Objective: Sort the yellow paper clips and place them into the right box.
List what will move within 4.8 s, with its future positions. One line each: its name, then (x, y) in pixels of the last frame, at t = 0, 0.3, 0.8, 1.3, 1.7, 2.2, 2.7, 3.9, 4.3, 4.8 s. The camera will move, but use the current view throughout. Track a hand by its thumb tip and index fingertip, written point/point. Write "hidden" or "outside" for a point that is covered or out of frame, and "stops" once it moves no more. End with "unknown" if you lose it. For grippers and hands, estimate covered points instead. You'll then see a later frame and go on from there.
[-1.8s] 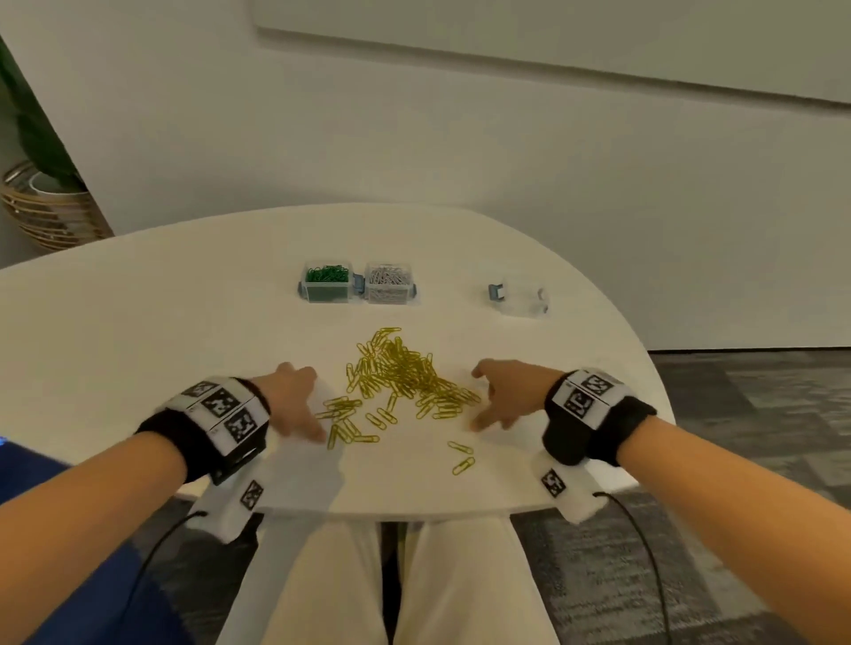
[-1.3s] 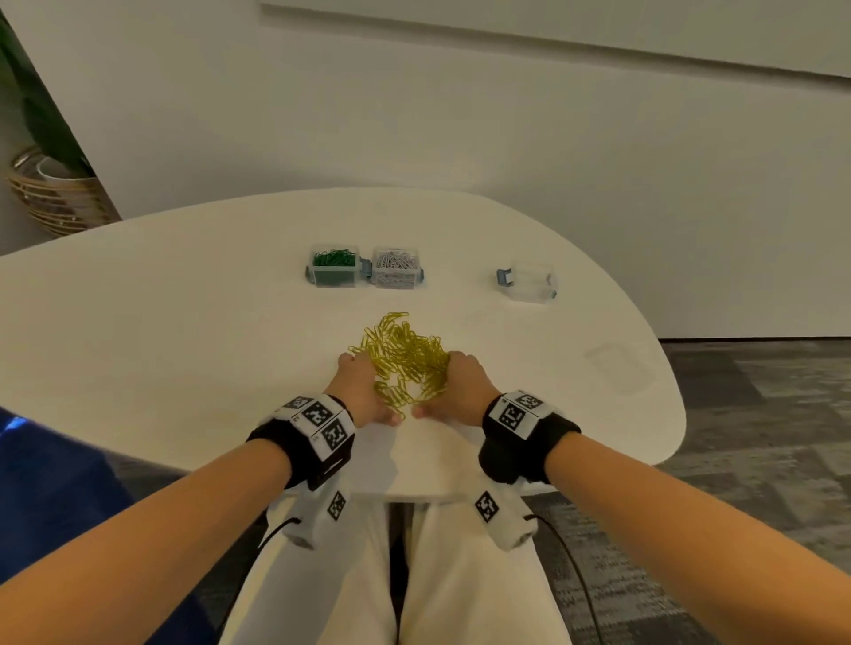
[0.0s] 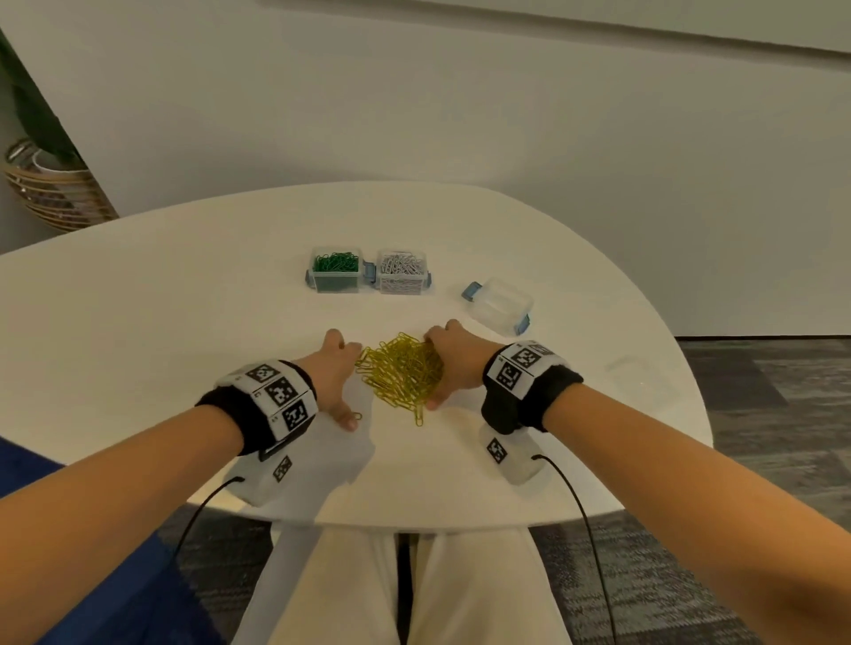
bunch of yellow paper clips: (400, 371) (403, 355) (426, 322) (511, 283) (484, 310) (407, 367) (406, 373) (407, 349) (470, 269) (417, 358)
left hand: (360, 428)/(354, 351) (402, 390)/(396, 345) (414, 338)/(410, 329) (498, 291)/(497, 281) (481, 304)/(476, 295) (374, 334)/(367, 313) (375, 351)/(397, 327) (401, 349)/(397, 344) (462, 279)/(463, 282) (411, 352)/(387, 346)
right hand: (425, 412)/(428, 346) (405, 380)/(406, 349) (433, 336)/(439, 343) (510, 296)/(513, 296) (501, 305)/(488, 296) (463, 347)/(454, 332) (429, 354)/(421, 322) (404, 367)/(410, 344) (464, 278)/(472, 286) (433, 347)/(440, 317)

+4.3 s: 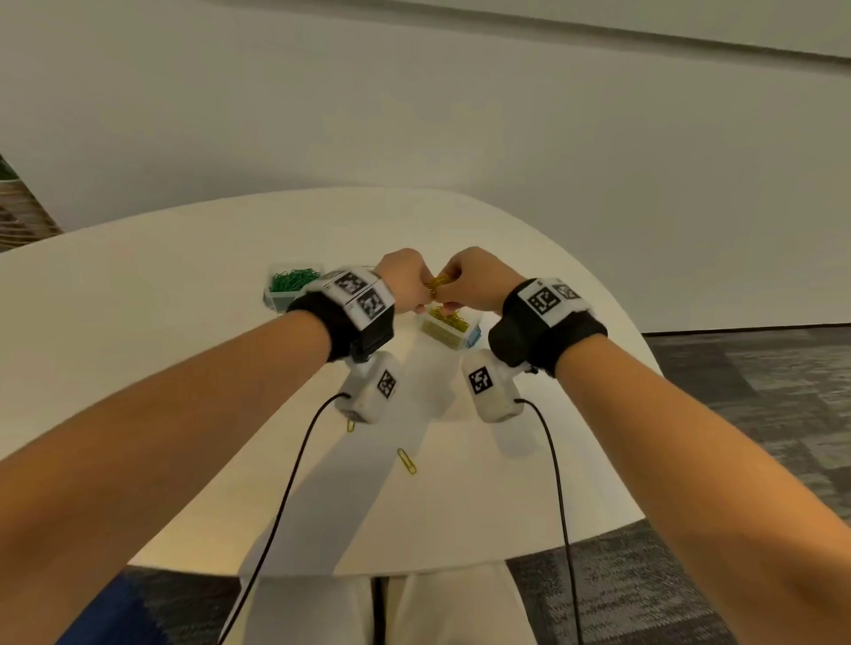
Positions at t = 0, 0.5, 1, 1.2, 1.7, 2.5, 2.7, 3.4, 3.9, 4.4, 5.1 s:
bunch of yellow paper clips: (437, 285) (385, 381) (449, 318) (449, 318) (449, 318) (449, 318) (449, 318) (433, 335) (394, 395) (386, 400) (385, 404)
clear box for yellow clips: (449, 326) (449, 326) (449, 326) (449, 326) (449, 326) (449, 326) (449, 326) (440, 342) (394, 416) (382, 429) (372, 437)
left hand: (429, 297)/(430, 299) (375, 379)/(349, 374) (361, 402)/(358, 399) (359, 379)/(369, 382) (378, 380)/(376, 376) (370, 374)/(363, 364) (410, 426)/(397, 409) (416, 336)/(410, 337) (343, 356)/(360, 353) (347, 409)/(352, 394) (347, 429)/(349, 409)
right hand: (430, 296)/(439, 304) (399, 372)/(408, 336) (404, 397)/(401, 398) (428, 391)/(427, 388) (417, 399)/(443, 399) (414, 383)/(435, 385) (427, 361)/(445, 368) (431, 359)/(442, 311) (404, 426)/(401, 361) (398, 432)/(393, 368) (398, 434)/(390, 368)

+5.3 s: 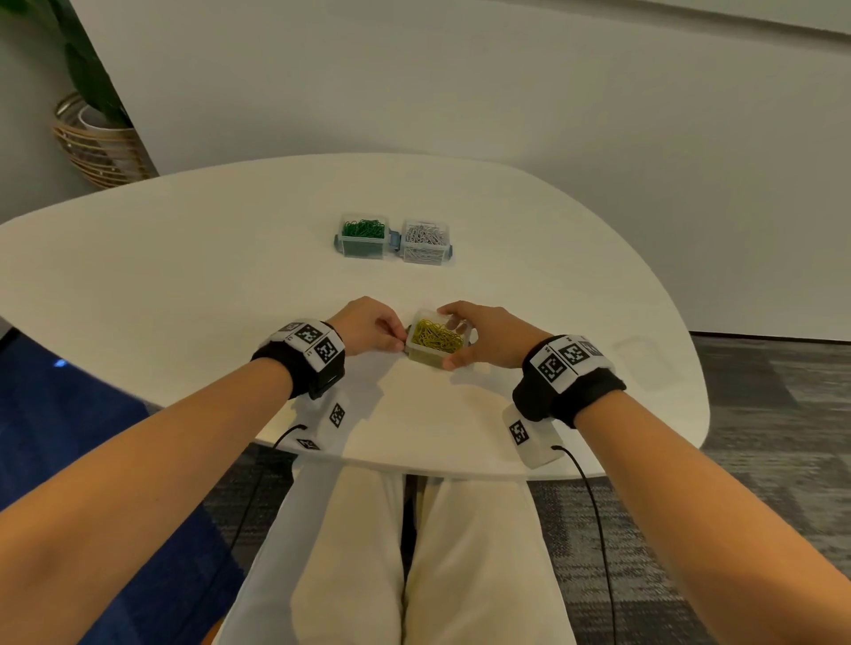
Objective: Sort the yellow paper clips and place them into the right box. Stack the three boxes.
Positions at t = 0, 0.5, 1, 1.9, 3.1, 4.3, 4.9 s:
bunch of yellow paper clips: (436, 338) (437, 337) (436, 337) (447, 334) (436, 334) (490, 314) (450, 297)
clear box for yellow clips: (436, 340) (437, 340) (436, 339) (447, 337) (437, 334) (487, 313) (447, 297)
clear box of silver clips: (425, 242) (425, 242) (425, 242) (425, 242) (425, 242) (433, 263) (431, 327)
clear plastic lid: (640, 362) (640, 362) (640, 362) (504, 310) (440, 319) (490, 299) (450, 279)
left hand: (401, 354)/(403, 342) (407, 330)/(401, 338) (410, 312)/(406, 315) (439, 357)/(431, 312) (431, 325)/(410, 320) (437, 277)/(426, 244) (432, 340)/(423, 296)
right hand: (445, 363)/(442, 311) (445, 365)/(441, 312) (443, 364)/(443, 311) (495, 342)/(496, 283) (441, 354)/(432, 309) (476, 336)/(485, 289) (446, 319)/(445, 271)

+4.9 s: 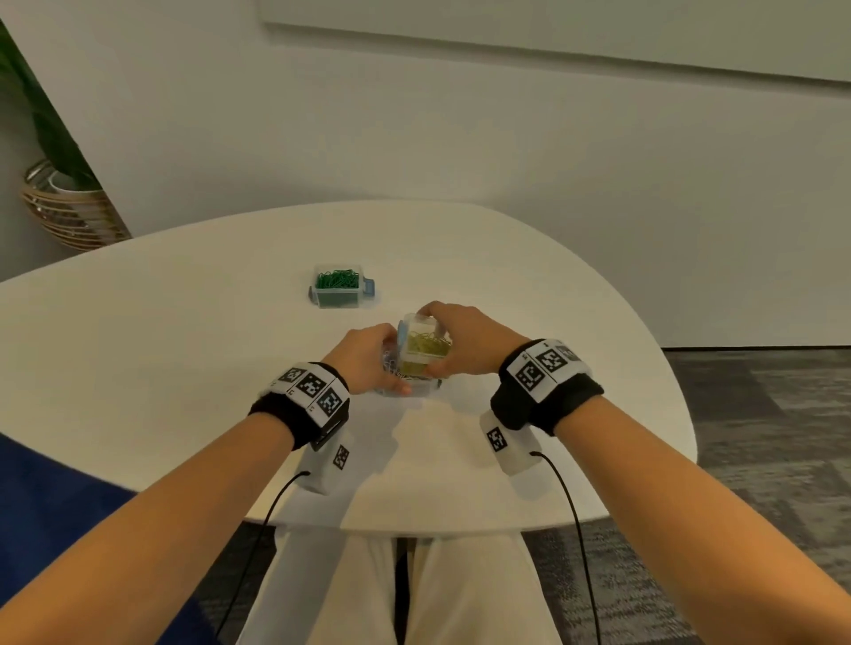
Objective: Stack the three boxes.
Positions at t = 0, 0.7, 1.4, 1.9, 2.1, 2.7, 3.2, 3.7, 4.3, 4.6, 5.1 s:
bunch of yellow paper clips: (425, 347) (404, 353) (413, 352) (413, 335) (408, 330) (449, 276) (409, 319) (405, 325) (402, 326) (398, 323) (410, 321)
clear box for yellow clips: (423, 347) (403, 353) (413, 352) (415, 333) (408, 327) (447, 273) (407, 313) (403, 320) (401, 319) (398, 316) (410, 316)
clear box of silver clips: (410, 376) (406, 381) (412, 381) (412, 362) (409, 357) (429, 295) (407, 350) (404, 357) (403, 358) (404, 352) (408, 353)
clear box of green clips: (338, 285) (338, 285) (338, 285) (338, 285) (355, 284) (404, 360) (412, 373) stops
clear plastic lid: (424, 328) (402, 336) (413, 336) (415, 318) (408, 313) (455, 262) (408, 297) (404, 304) (402, 302) (398, 300) (410, 300)
left hand: (412, 390)/(401, 345) (389, 397)/(380, 356) (409, 377)/(411, 316) (409, 366)/(408, 303) (358, 317)/(360, 258) (396, 379)/(390, 339) (403, 380)/(393, 338) (401, 382)/(390, 341) (409, 387)/(382, 351) (405, 365)/(379, 341) (409, 374)/(394, 314)
right hand: (424, 368)/(420, 318) (412, 377)/(397, 322) (408, 343)/(415, 358) (403, 323)/(428, 337) (400, 340)/(405, 278) (433, 313)/(446, 243) (411, 355)/(400, 283) (411, 361)/(396, 287) (412, 362)/(395, 293) (406, 362)/(393, 285) (421, 249)/(451, 250)

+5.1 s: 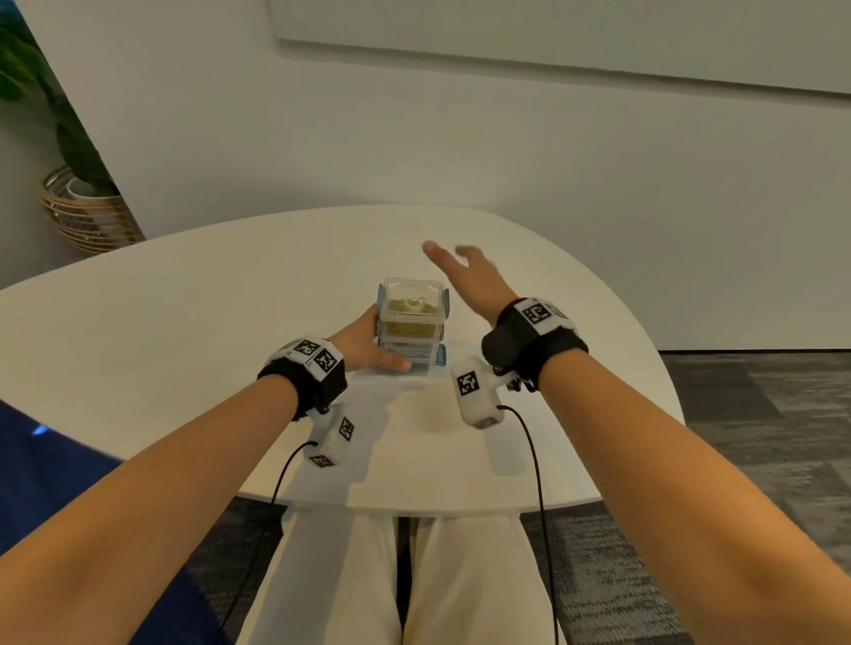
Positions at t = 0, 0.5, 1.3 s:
bunch of yellow paper clips: (412, 315) (409, 310) (402, 285)
clear box for yellow clips: (412, 310) (409, 306) (402, 280)
clear box of silver clips: (411, 344) (408, 341) (401, 310)
clear box of green clips: (412, 362) (408, 360) (401, 325)
clear plastic lid: (412, 295) (409, 291) (402, 266)
left hand: (412, 364)/(397, 309) (417, 356)/(401, 312) (405, 328)/(392, 281)
right hand: (423, 244)/(451, 247) (425, 277)/(433, 321) (424, 244)/(425, 297)

